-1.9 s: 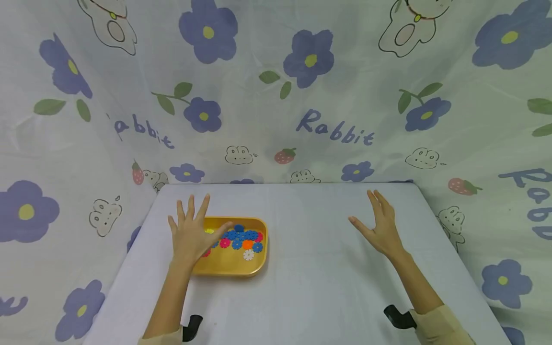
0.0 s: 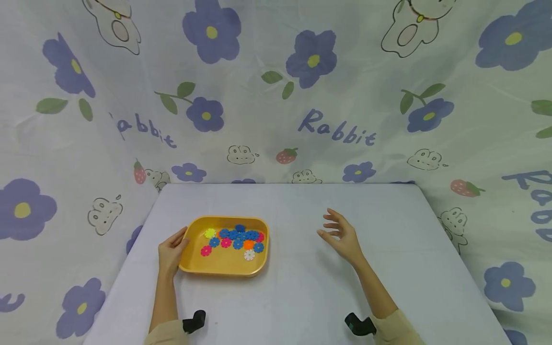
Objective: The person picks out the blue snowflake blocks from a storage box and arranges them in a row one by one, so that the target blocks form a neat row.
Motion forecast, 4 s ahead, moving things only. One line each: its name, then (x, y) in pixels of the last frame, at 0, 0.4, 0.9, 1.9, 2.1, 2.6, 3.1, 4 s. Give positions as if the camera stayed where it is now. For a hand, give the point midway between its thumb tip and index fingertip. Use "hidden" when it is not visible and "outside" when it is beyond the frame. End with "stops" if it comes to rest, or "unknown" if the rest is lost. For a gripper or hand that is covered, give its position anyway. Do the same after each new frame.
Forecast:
yellow plastic tray: (224, 246) (225, 246) (229, 245) (231, 243) (233, 243) stops
left hand: (179, 235) (179, 235) (182, 234) (185, 232) (188, 231) stops
right hand: (320, 223) (304, 223) (280, 223) (245, 227) (243, 225) (240, 225) (234, 229) (236, 236)

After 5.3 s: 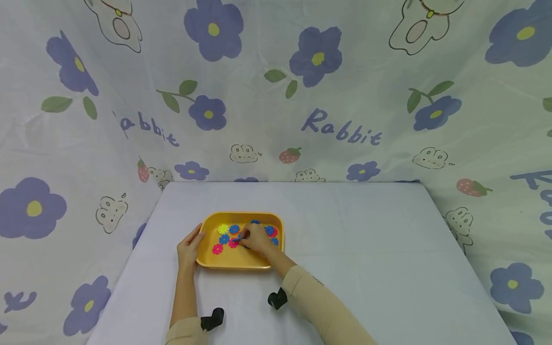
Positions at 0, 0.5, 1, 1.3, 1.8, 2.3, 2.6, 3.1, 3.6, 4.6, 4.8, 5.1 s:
blue snowflake block: (241, 239) (243, 231) (242, 231) (240, 232) (245, 234) (275, 213) (297, 209) (303, 216) (301, 220) stops
right hand: (234, 243) (231, 234) (233, 235) (230, 234) (236, 236) (266, 216) (289, 210) (295, 217) (294, 221) (295, 222) (297, 219) (288, 216)

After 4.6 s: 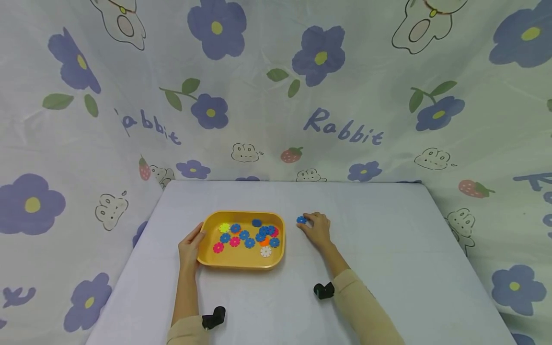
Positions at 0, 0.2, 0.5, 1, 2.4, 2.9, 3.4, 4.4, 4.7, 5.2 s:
blue snowflake block: (244, 235) (244, 235) (244, 235) (244, 235) hidden (243, 234) (245, 236) (238, 231) (239, 229) (248, 224)
right hand: (295, 222) (298, 219) (289, 215) (256, 221) (227, 233) (230, 236) (233, 237) (232, 234) (232, 231) (241, 226)

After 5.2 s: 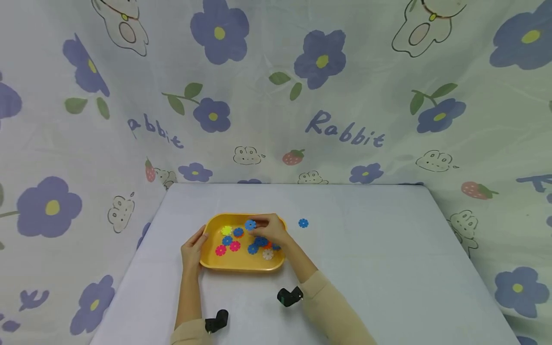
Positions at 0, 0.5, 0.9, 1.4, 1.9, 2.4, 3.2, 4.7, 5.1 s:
blue snowflake block: (250, 225) (280, 215) (304, 212) (320, 217) (317, 223) (315, 224) stops
right hand: (243, 227) (275, 217) (299, 216) (315, 220) (311, 226) (310, 225) (311, 224) (251, 224) (235, 229)

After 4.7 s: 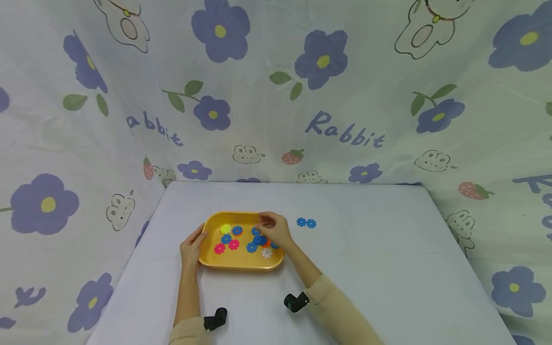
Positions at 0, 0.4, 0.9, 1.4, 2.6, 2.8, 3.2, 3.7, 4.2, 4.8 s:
blue snowflake block: (237, 230) (237, 230) (236, 229) (237, 232) (239, 238) (239, 235) (242, 227) (258, 221) (298, 223) (328, 223)
right hand: (251, 222) (234, 228) (227, 230) (226, 233) (230, 242) (229, 238) (232, 231) (250, 223) (292, 224) (321, 225)

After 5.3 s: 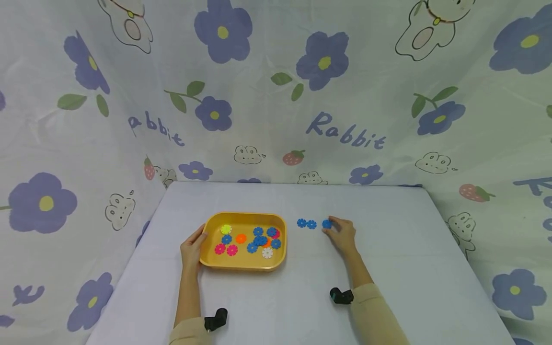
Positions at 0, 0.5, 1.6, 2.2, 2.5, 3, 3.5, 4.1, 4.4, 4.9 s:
right hand: (323, 225) (324, 224) (320, 224) (319, 224) (319, 224) (322, 226) (311, 224) (259, 228) (240, 235) (224, 242)

